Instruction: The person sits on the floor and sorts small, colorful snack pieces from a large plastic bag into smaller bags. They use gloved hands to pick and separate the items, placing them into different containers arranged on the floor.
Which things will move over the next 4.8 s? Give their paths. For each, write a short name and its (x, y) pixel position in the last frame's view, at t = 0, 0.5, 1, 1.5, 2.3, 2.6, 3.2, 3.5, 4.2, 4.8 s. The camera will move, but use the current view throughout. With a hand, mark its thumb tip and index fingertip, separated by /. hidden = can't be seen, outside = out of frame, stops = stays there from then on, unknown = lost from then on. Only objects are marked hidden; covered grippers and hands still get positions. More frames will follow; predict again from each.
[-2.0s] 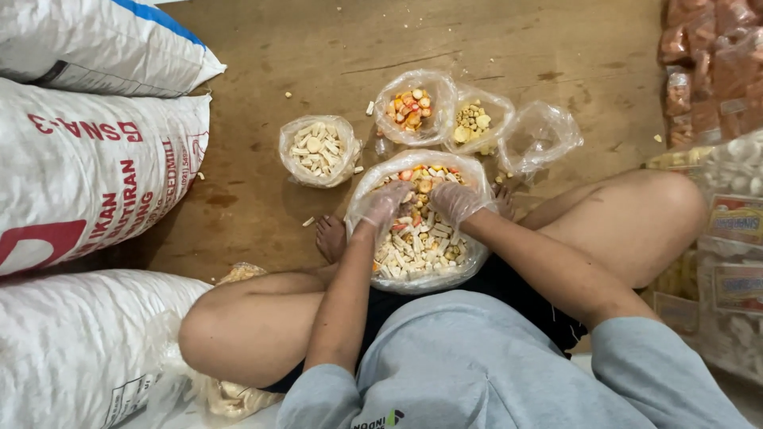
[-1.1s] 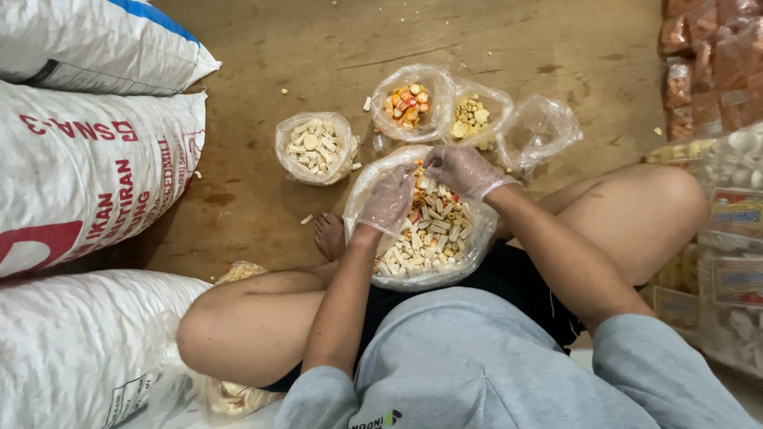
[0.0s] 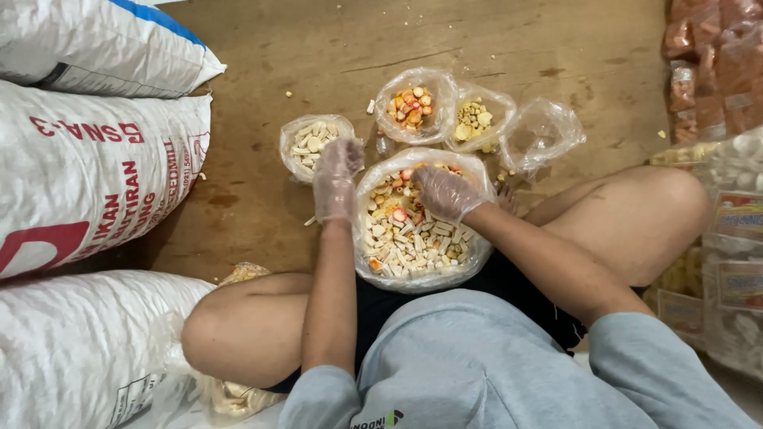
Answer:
red-rimmed round snack piece: hidden hidden hidden hidden (438, 172) (437, 171) (423, 129) hidden hidden hidden
pink-rimmed round snack piece: hidden hidden hidden hidden (423, 187) (417, 187) (408, 176) (407, 179) hidden hidden
left hand: (347, 139)/(363, 147) (391, 207)/(391, 201) (393, 201)/(389, 195) (396, 198)/(394, 192) (418, 185)/(417, 168) (414, 187)/(415, 170) (410, 172)/(406, 160) (404, 166)/(404, 159) (404, 164)/(411, 160) (414, 209)/(408, 203)
right hand: (419, 193)/(416, 180) (414, 183)/(421, 184) (411, 162)/(416, 159) (404, 180)/(401, 168) (438, 194)/(438, 184) (436, 176)/(429, 165) (426, 139)/(424, 118) (417, 147)/(413, 122) (412, 169)/(403, 157) (415, 186)/(406, 176)

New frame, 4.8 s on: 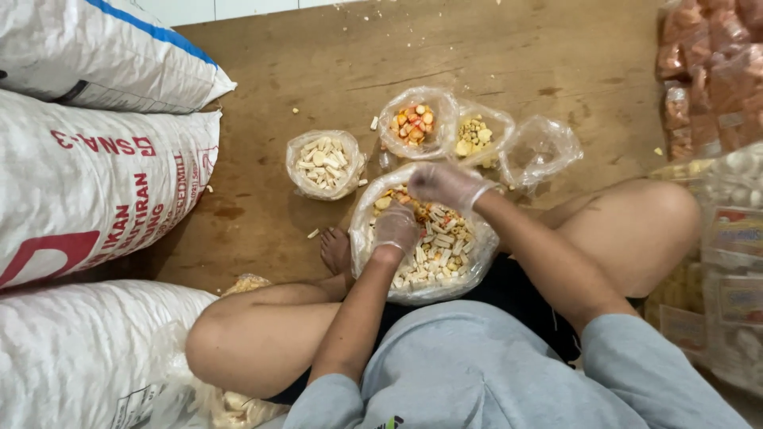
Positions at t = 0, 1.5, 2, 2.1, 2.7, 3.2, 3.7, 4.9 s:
orange-yellow round snack piece: hidden (430, 172) (420, 169) (422, 169) (454, 141) (446, 175) hidden hidden
red round snack piece: hidden (417, 207) (404, 173) (405, 174) (408, 181) (405, 196) (417, 192) hidden
left hand: (417, 225)/(411, 218) (420, 211)/(425, 208) (413, 181)/(405, 160) (414, 183)/(409, 166) (413, 185)/(412, 178) (412, 200)/(412, 197) (426, 199)/(423, 190) (429, 230)/(425, 227)
right hand: (418, 201)/(410, 191) (434, 173)/(429, 167) (428, 170)/(427, 160) (428, 167)/(426, 159) (459, 142)/(460, 138) (454, 173)/(447, 163) (429, 171)/(425, 150) (418, 205)/(417, 197)

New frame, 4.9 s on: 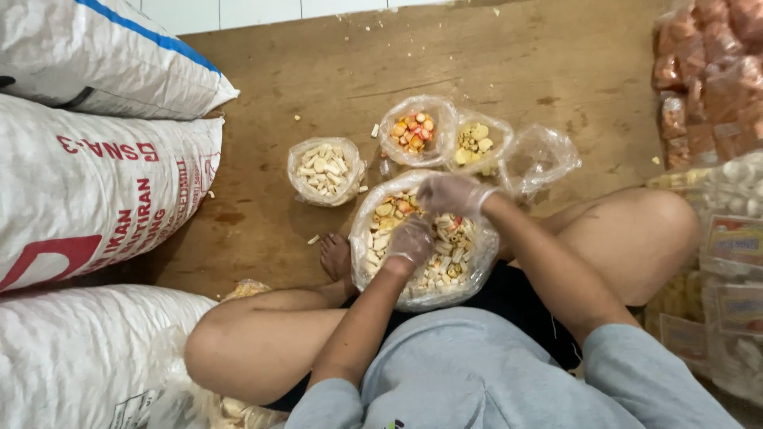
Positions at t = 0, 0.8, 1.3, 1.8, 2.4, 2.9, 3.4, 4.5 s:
left hand: (429, 237)/(426, 234) (427, 223)/(427, 224) (405, 193)/(417, 194) (402, 192)/(418, 186) (415, 198)/(417, 195) (418, 198)/(420, 201) (374, 178)/(412, 186) (386, 181)/(422, 193)
right hand: (418, 212)/(417, 204) (437, 225)/(441, 222) (434, 225)/(433, 219) (428, 208)/(427, 203) (418, 212)/(421, 202) (442, 168)/(441, 157) (399, 218)/(398, 207) (468, 148)/(473, 135)

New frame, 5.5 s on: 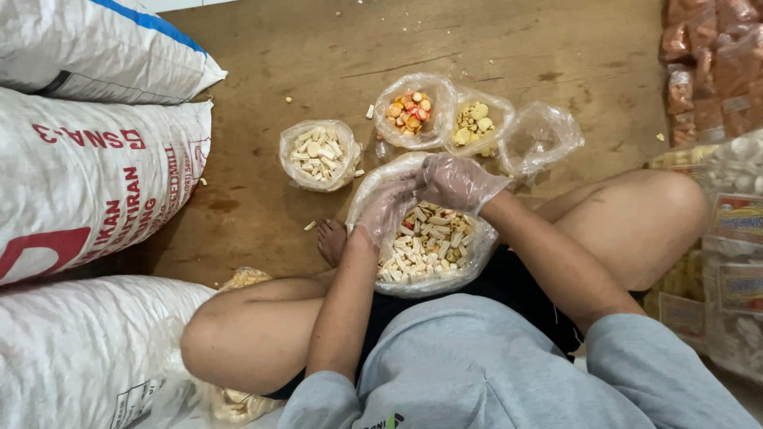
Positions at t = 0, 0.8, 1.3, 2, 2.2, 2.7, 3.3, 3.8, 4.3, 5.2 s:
left hand: (415, 182)/(418, 170) (412, 170)/(411, 161) (326, 160)/(321, 149) (399, 209)/(398, 206) (394, 202)/(391, 203) (392, 197)/(389, 198) (399, 208)/(396, 208) (410, 193)/(413, 190) (404, 161)/(401, 150) (406, 198)/(405, 194)
right hand: (420, 201)/(429, 188) (410, 184)/(409, 175) (414, 185)/(412, 170) (410, 199)/(410, 192) (406, 198)/(406, 194) (399, 199)/(400, 197) (402, 199)/(407, 199) (411, 204)/(411, 200) (429, 174)/(429, 152) (433, 132)/(450, 97)

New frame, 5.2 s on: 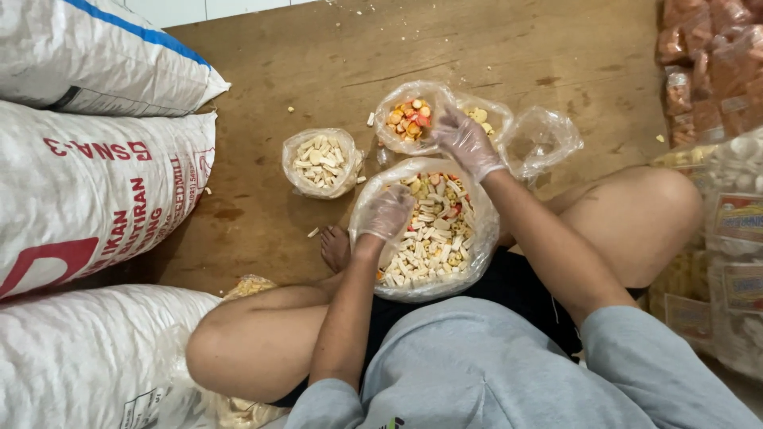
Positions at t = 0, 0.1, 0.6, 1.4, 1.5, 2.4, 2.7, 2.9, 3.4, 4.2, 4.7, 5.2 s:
orange and white round snack piece: hidden hidden hidden hidden hidden (418, 193) (413, 182) (411, 174) hidden hidden hidden hidden
left hand: (405, 205)/(405, 200) (398, 212)/(398, 208) (400, 211)/(399, 202) (397, 201)/(401, 199) (396, 197)/(398, 199) (422, 198)/(422, 191) (415, 186)/(413, 181) (417, 176)/(412, 174) (416, 209)/(413, 201) (389, 208)/(391, 193) (379, 192)/(392, 186) (388, 208)/(382, 201)
right hand: (430, 140)/(446, 105) (432, 137)/(450, 100) (420, 205)/(422, 197) (414, 158)/(412, 174) (412, 157)/(408, 171) (428, 164)/(424, 154) (421, 151)/(429, 125) (408, 183)/(404, 173) (440, 115)/(445, 103) (442, 176)/(451, 166) (462, 182)/(465, 171) (432, 188)/(435, 195)

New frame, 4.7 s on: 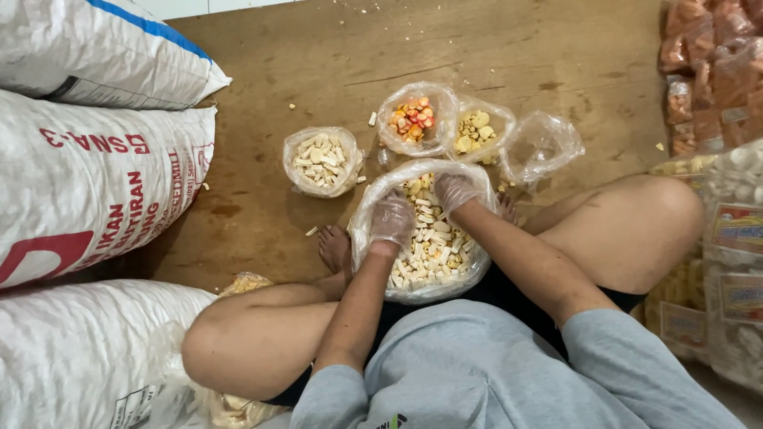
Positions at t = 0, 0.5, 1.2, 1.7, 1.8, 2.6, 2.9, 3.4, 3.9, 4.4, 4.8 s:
large white round cracker: hidden hidden hidden hidden hidden hidden hidden hidden hidden (417, 205) (414, 188)
left hand: (382, 193)/(394, 187) (389, 209)/(384, 202) (394, 212)/(392, 200) (389, 210)/(393, 204) (388, 210)/(392, 206) (421, 189)/(417, 185) (423, 196)/(421, 194) (396, 209)/(392, 208) (395, 209)/(392, 209) (400, 209)/(397, 204) (401, 213)/(398, 208)
right hand: (464, 184)/(468, 174) (434, 190)/(437, 197) (421, 185)/(410, 163) (443, 125)/(452, 116) (441, 127)/(453, 103) (426, 196)/(417, 186) (426, 176)/(419, 170) (420, 180)/(418, 171) (430, 194)/(438, 195) (417, 211)/(421, 201) (421, 183)/(413, 166)

